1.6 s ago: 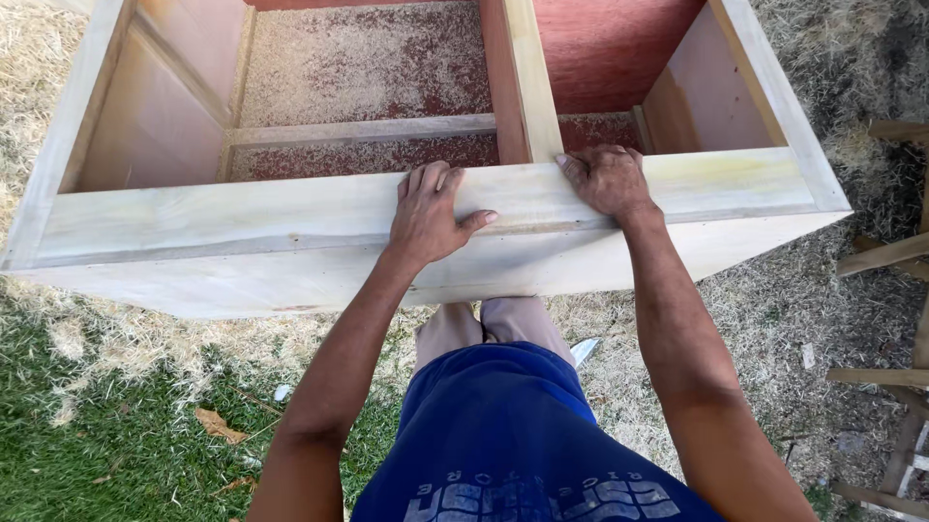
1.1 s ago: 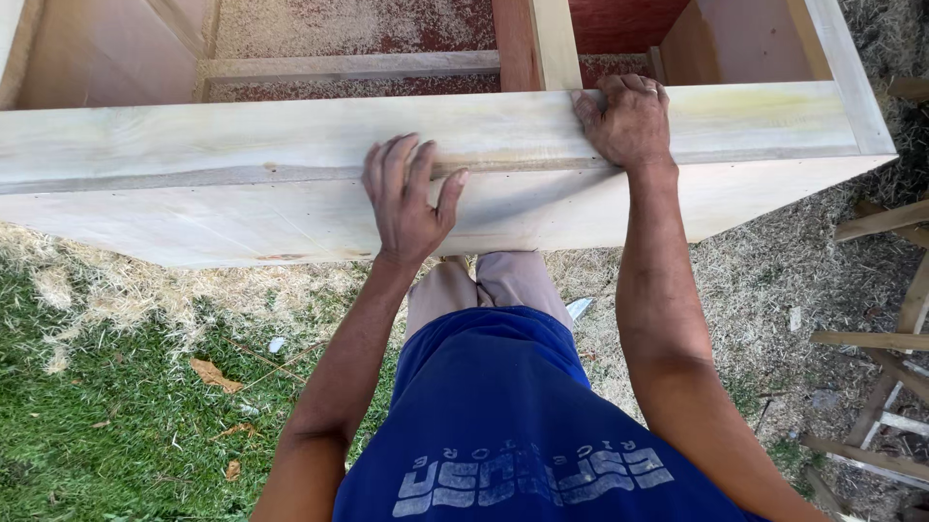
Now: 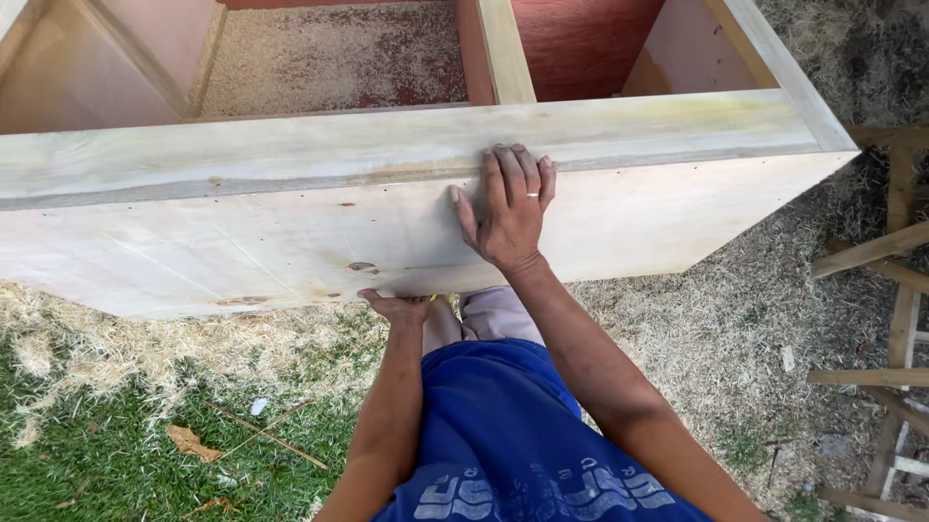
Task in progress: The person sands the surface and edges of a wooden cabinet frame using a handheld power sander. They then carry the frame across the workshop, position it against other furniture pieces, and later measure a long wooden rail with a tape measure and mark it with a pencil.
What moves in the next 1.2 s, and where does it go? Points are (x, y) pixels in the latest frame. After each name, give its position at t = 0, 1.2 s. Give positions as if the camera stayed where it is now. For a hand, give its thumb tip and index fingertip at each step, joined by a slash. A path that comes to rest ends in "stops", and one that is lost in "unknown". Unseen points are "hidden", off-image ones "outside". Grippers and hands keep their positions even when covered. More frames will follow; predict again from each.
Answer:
wooden cabinet with red shelves: (421, 145) (393, 131)
left hand: (355, 291)/(391, 267) (433, 185)/(373, 186)
right hand: (468, 176)/(496, 146) (428, 149)/(465, 95)

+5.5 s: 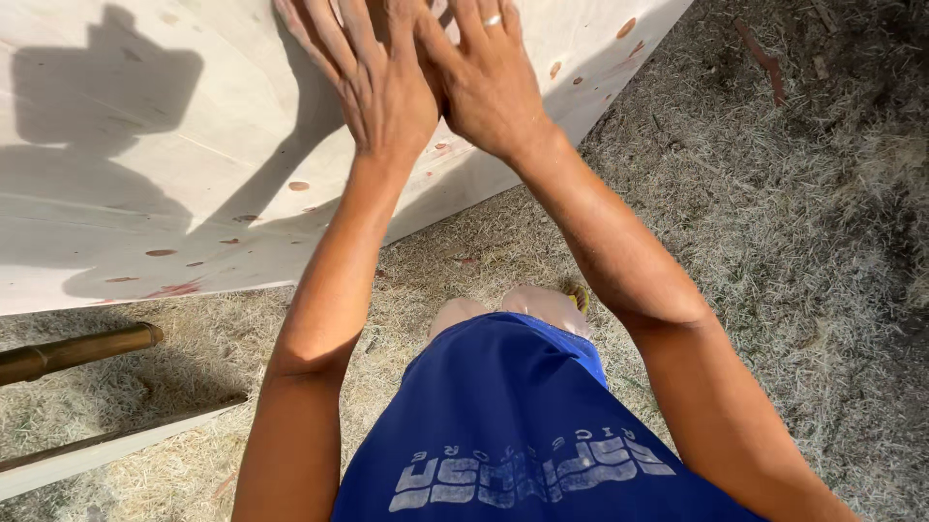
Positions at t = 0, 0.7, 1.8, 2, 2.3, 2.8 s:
wooden cabinet with red shelves: (276, 145) (357, 58) stops
left hand: (395, 71)/(393, 9) (604, 109)/(606, 105) outside outside outside outside
right hand: (451, 102)/(429, 54) (623, 87)/(632, 96) outside outside outside outside

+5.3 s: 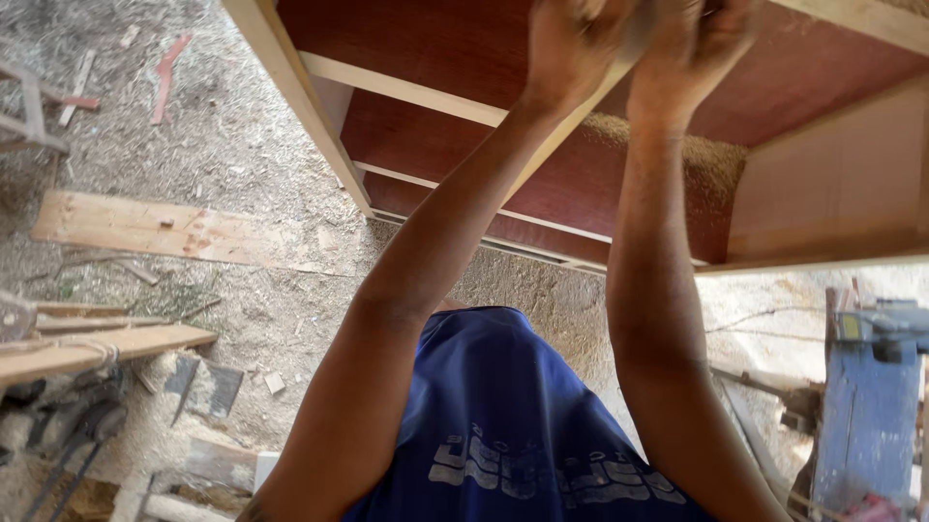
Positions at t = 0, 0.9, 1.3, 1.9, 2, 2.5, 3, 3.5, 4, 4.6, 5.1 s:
wooden cabinet with red shelves: (595, 130) (557, 183) (544, 201) (521, 231) stops

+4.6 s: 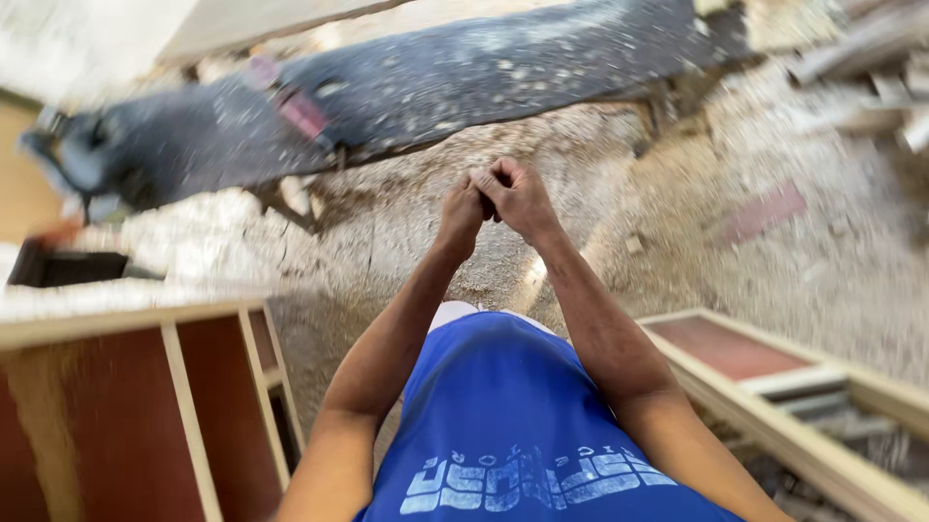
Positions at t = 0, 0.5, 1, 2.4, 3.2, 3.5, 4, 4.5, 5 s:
pale wooden door frame: (762, 391) (762, 391) (762, 391) (831, 440) (821, 395) (814, 402) (809, 442) (803, 455) (690, 461)
left hand: (482, 173)/(496, 186) (710, 265)/(709, 281) (849, 460)/(840, 468) (907, 496)/(910, 507) (804, 414)/(798, 424) (835, 420)/(853, 444) outside outside (871, 451)/outside
right hand: (479, 174)/(483, 188) (727, 259)/(711, 278) (877, 482)/(862, 501) (812, 434)/(823, 461) (794, 397)/(797, 408) (789, 393)/(785, 417) (909, 469)/outside (867, 500)/outside outside

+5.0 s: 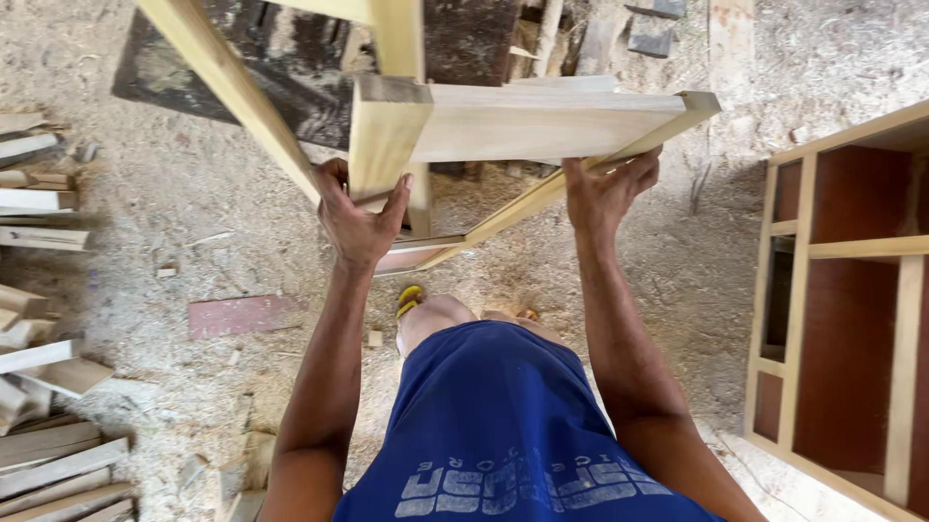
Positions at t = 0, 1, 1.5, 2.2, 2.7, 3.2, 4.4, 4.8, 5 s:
pale wooden door frame: (486, 174) (549, 135) (568, 74) (539, 47) outside outside outside outside outside
left hand: (403, 181)/(354, 169) (499, 193)/(488, 190) (537, 163)/(525, 166) (540, 153)/(529, 158) outside outside outside outside outside
right hand: (564, 156)/(662, 139) (584, 98)/(573, 87) (609, 14)/(588, 24) (564, 26)/(549, 35) (565, 28)/(531, 25) outside outside outside outside

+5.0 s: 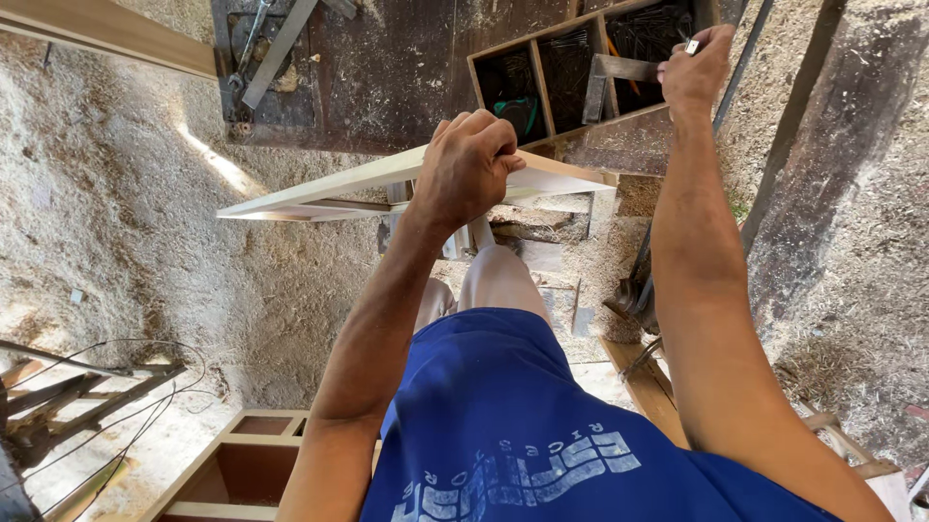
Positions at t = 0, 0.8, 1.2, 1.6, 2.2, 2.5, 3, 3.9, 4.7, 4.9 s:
pale wooden door frame: (411, 186) (400, 188) (408, 194) (404, 203) (375, 217) (376, 212) (368, 218) (357, 224) (346, 225) (346, 225)
orange pencil: hidden hidden (652, 4) (511, 77) (581, 135) (535, 80) (531, 80) (516, 107) (502, 76) (430, 119)
black and green tape measure: (517, 116) (517, 116) (517, 116) (517, 116) (517, 116) (517, 116) (517, 116) (509, 128) (455, 121) (410, 160)
left hand: (525, 160)/(508, 156) (525, 170)/(511, 166) (522, 173)/(507, 168) (519, 178)/(486, 134) (489, 194)/(461, 169) (482, 195)/(456, 173) (482, 201)/(456, 181) (476, 194)/(458, 160) (461, 172)/(396, 103) (466, 173)/(397, 110)
right hand: (680, 39)/(698, 22) (616, 37)/(637, 32) outside (518, 78)/(514, 80) (547, 114)/(546, 127) (514, 98)/(523, 99) (511, 116)/(525, 79) (510, 145)/(533, 109) (465, 112)/(482, 98) (420, 168)/(453, 139)

